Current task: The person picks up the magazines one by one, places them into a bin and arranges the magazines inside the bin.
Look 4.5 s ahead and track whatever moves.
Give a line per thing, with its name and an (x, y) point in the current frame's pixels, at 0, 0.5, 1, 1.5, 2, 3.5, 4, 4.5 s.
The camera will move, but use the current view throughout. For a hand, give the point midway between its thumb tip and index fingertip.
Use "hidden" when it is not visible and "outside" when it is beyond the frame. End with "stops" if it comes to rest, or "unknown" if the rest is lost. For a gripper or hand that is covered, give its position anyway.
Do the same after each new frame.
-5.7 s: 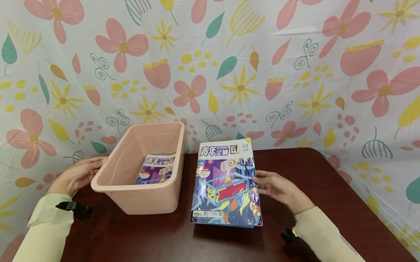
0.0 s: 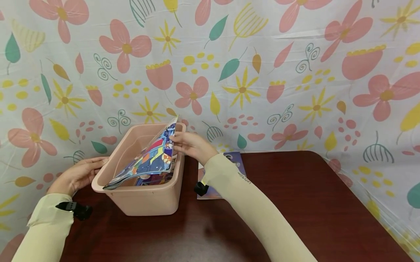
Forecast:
colorful cartoon cover magazine: (150, 156) (149, 152) (148, 155) (156, 174) stops
right hand: (177, 135) (169, 132) (162, 139) (169, 136) (179, 133) (236, 146) (248, 152) (253, 159)

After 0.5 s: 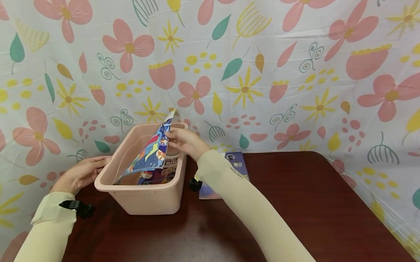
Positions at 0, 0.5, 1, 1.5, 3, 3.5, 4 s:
colorful cartoon cover magazine: (151, 151) (150, 154) (158, 173) stops
right hand: (171, 132) (164, 138) (171, 135) (181, 133) (238, 146) (250, 152) (255, 160)

